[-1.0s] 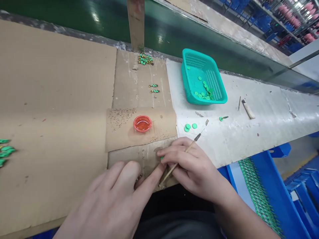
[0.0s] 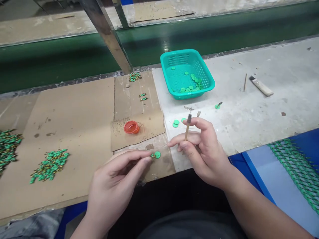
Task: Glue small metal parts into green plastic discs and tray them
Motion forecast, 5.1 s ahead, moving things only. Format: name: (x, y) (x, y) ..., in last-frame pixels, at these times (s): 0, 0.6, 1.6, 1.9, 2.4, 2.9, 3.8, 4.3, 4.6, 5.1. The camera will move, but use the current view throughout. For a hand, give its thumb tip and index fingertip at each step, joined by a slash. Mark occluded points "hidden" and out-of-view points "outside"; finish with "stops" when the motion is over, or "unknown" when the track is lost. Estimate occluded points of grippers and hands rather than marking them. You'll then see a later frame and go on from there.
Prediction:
wooden glue applicator with needle tip: (187, 130) (196, 128) (162, 124) (165, 124) (163, 125) (161, 128) (164, 137) (166, 140) (164, 141) (156, 147)
small green and gold metal part: (153, 156) (155, 155) (159, 151) (158, 151) (159, 154) hidden hidden hidden hidden hidden
left hand: (149, 158)/(148, 158) (150, 157)/(154, 155) (150, 160)/(160, 152) (150, 160)/(159, 154) (151, 161)/(160, 155) (150, 161)/(159, 156) (150, 160)/(158, 156) stops
right hand: (181, 144)/(181, 127) (184, 139)/(180, 140) (162, 143)/(166, 153) (162, 145)/(168, 154) (162, 146)/(167, 157) (158, 151)/(165, 159) (158, 153)/(163, 160) (158, 153)/(165, 161) (158, 154)/(164, 161) (157, 153)/(164, 164)

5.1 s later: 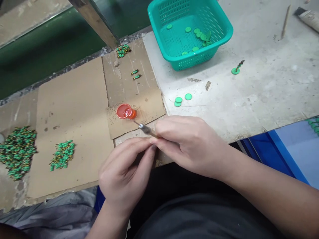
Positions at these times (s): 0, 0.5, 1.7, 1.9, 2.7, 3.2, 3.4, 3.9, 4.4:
wooden glue applicator with needle tip: (150, 132) (169, 114) (168, 115) (167, 116) (189, 108) (175, 128) (174, 131) (199, 108) (202, 103)
left hand: (150, 147)/(156, 143) (149, 147)/(158, 146) (151, 145)/(158, 144) (151, 145)/(158, 144) (152, 143)/(157, 142) (152, 143)/(158, 145) (152, 144)/(157, 146) (154, 148)/(158, 137) (154, 147)/(156, 129)
right hand: (151, 139)/(161, 152) (157, 134)/(169, 146) (156, 137)/(166, 148) (153, 138)/(164, 148) (165, 131)/(178, 145) (155, 143)/(165, 155) (155, 144)/(163, 156) (166, 136)/(174, 149) (167, 134)/(177, 146)

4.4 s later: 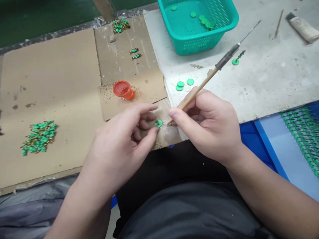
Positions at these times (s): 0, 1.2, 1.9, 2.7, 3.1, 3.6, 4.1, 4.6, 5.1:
wooden glue applicator with needle tip: (209, 78) (194, 89) (227, 60) (214, 69) (198, 92) (194, 96) (247, 182) (207, 233) hidden
green plastic disc: (159, 123) hidden (159, 123) (156, 125) (144, 140) (128, 162) (133, 192) (158, 196) (163, 204)
small green and gold metal part: (157, 123) hidden hidden (153, 120) (139, 132) (120, 149) hidden hidden hidden
left hand: (152, 129)/(156, 110) (154, 119)/(156, 124) (153, 120)/(155, 122) (146, 115)/(150, 122) (141, 116)/(134, 134) (122, 127)/(117, 151) unknown
right hand: (171, 111)/(180, 124) (154, 120)/(164, 131) (175, 100)/(180, 112) (176, 105)/(185, 118) (175, 110)/(186, 122) (172, 112)/(182, 123) (187, 140)/(173, 153) (140, 220)/(147, 206) unknown

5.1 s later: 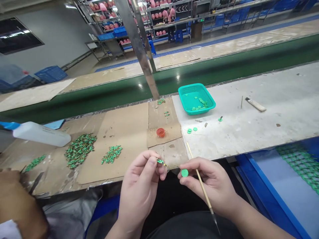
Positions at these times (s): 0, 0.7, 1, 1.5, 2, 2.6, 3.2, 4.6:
wooden glue applicator with needle tip: (202, 186) (200, 180) (200, 169) (200, 161) (194, 165) (186, 159) (193, 129) (165, 120)
green plastic disc: (184, 173) (184, 168) (186, 159) (188, 152) (180, 159) (176, 152) stops
small green and gold metal part: (160, 161) (161, 156) (162, 139) (163, 122) (164, 111) stops
left hand: (159, 155)/(160, 161) (154, 147)/(157, 160) (153, 110)/(152, 112) (164, 91)/(163, 95) (180, 156)/(178, 167) (169, 149)/(167, 157) (169, 156)/(173, 157) (170, 164)/(177, 158)
right hand: (178, 181)/(179, 172) (179, 175)/(179, 169) (181, 164)/(182, 161) (183, 155)/(183, 153) (176, 166)/(177, 160) (176, 156)/(173, 154) (184, 128)/(176, 128) (158, 125)/(160, 131)

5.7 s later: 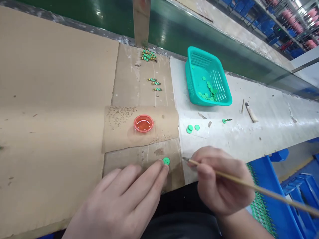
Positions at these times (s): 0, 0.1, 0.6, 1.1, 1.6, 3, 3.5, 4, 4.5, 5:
wooden glue applicator with needle tip: (252, 187) (230, 199) (223, 195) (220, 193) (226, 185) (234, 192) (234, 176) (204, 189) (239, 170) (191, 174)
left hand: (148, 190)/(164, 175) (148, 190)/(165, 177) (149, 196)/(166, 181) (150, 194)/(166, 179) (152, 191)/(167, 173) (149, 189)/(166, 172) (157, 182)/(171, 170) (156, 182)/(171, 172) stops
right hand: (201, 163)/(201, 164) (192, 177)/(187, 177) (183, 174)/(180, 180) (185, 174)/(180, 178) (183, 169)/(182, 173) (202, 175)/(198, 177) (206, 161)/(196, 160) (186, 171)/(174, 180) (207, 155)/(206, 157) (174, 167)/(172, 170)

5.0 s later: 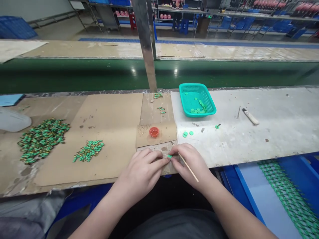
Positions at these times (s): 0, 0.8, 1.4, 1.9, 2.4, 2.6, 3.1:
wooden glue applicator with needle tip: (185, 163) (188, 167) (189, 170) (186, 191) (201, 199) (203, 201) (202, 172)
small green and gold metal part: hidden hidden hidden (147, 190) (169, 198) (173, 195) (165, 161)
left hand: (161, 163)/(170, 160) (147, 166)/(149, 168) unknown
right hand: (175, 159)/(171, 158) (174, 160)/(172, 160) (174, 161)/(173, 159) (164, 185)/(161, 185) (170, 201)/(172, 201) (172, 199)/(172, 197) (188, 161)/(182, 159)

